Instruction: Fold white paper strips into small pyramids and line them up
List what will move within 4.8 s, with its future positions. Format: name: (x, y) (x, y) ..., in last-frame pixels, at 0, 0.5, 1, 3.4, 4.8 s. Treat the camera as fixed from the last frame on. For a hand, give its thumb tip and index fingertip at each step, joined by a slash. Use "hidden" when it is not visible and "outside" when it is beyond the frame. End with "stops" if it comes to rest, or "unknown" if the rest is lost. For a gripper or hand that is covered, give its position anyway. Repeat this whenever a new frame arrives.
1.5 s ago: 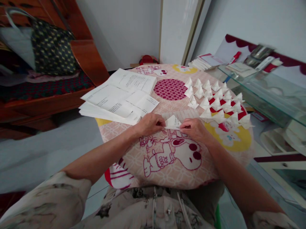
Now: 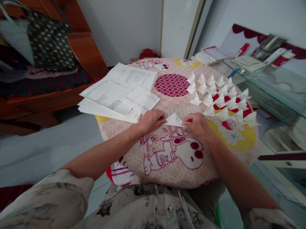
left hand: (166, 121)/(163, 122) (165, 121)/(162, 122) (168, 126)/(176, 125) (155, 122)/(158, 124) (171, 120)/(173, 119)
right hand: (183, 123)/(185, 125) (184, 123)/(185, 125) (184, 123)/(185, 124) (177, 122)/(175, 122) (179, 118)/(175, 122)

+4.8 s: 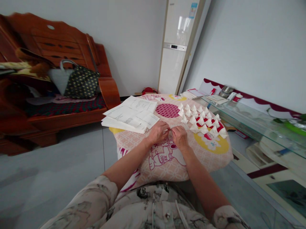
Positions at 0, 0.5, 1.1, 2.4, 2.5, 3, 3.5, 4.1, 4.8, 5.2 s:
left hand: (168, 131)/(169, 131) (162, 128)/(163, 128) (166, 129)/(167, 130) (165, 126)/(164, 129) (166, 126)/(164, 129) (166, 127)/(165, 129) (167, 127)/(164, 127) (169, 128)/(167, 131) (168, 129)/(166, 131) (167, 130)/(166, 132)
right hand: (173, 130)/(171, 133) (176, 129)/(174, 132) (174, 130)/(172, 133) (172, 130)/(172, 135) (171, 130)/(171, 135) (170, 131)/(170, 134) (171, 131)/(171, 136) (169, 133)/(167, 132) stops

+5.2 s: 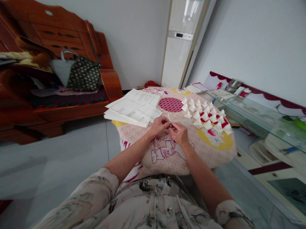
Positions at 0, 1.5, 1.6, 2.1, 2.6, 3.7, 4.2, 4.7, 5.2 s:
folded white paper: (170, 123) (170, 127) (170, 127) (175, 131) (172, 129) stops
left hand: (169, 124)/(169, 126) (168, 126)/(167, 128) (168, 126)/(168, 128) (171, 127)/(178, 123) (169, 125)/(174, 124) (172, 128)/(171, 130) (172, 124)/(167, 130) (172, 124)/(170, 128) (173, 123)/(170, 125)
right hand: (170, 128)/(168, 125) (172, 127)/(169, 126) (172, 127)/(169, 123) (177, 126)/(175, 126) (174, 127)/(173, 125) (174, 127)/(175, 128) (177, 125)/(177, 127) stops

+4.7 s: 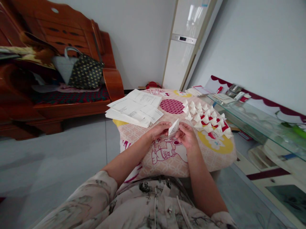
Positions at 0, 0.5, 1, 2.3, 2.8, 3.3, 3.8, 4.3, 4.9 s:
left hand: (174, 125)/(171, 130) (175, 125)/(171, 127) (176, 127)/(175, 125) (176, 126)/(174, 128) (175, 127)/(172, 129) (172, 124)/(173, 117) (170, 125)/(171, 121) (169, 121)/(167, 124) (176, 126)/(173, 128)

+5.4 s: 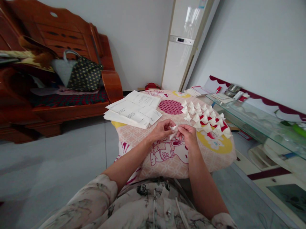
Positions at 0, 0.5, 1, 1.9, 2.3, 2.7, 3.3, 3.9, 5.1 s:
folded white paper: (174, 132) (174, 132) (172, 131) (171, 131) (170, 125) (165, 127) (165, 130) (167, 132) (168, 132)
left hand: (176, 133)/(174, 128) (174, 129)/(173, 128) (172, 129)/(171, 129) (174, 126)/(173, 127) (165, 117)/(167, 118) (169, 128)/(169, 125) (169, 125)/(170, 120) (171, 127)/(169, 129) (171, 125)/(167, 129)
right hand: (178, 127)/(176, 129) (176, 128)/(177, 129) (175, 128)/(177, 132) (174, 129)/(174, 131) (170, 131)/(168, 134) (167, 136)/(164, 138) (168, 137)/(165, 140) (171, 133)/(170, 136) (177, 125)/(176, 128)

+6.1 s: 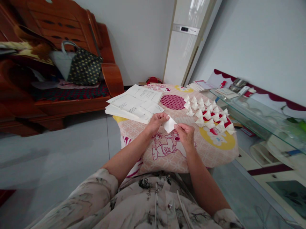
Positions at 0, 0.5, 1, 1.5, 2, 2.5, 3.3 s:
folded white paper: (170, 124) (172, 127) (176, 124) (175, 125) (169, 125) stops
left hand: (171, 117)/(168, 121) (176, 124)/(175, 124) (175, 122)/(171, 123) (176, 121)/(172, 123) (173, 120)/(169, 123) (172, 119)/(168, 122) (176, 119)/(171, 122)
right hand: (175, 125)/(175, 132) (176, 125)/(177, 129) (181, 124)/(180, 126) (180, 124)/(179, 128) (174, 127)/(174, 131) (173, 128)/(173, 131) (174, 124)/(174, 128)

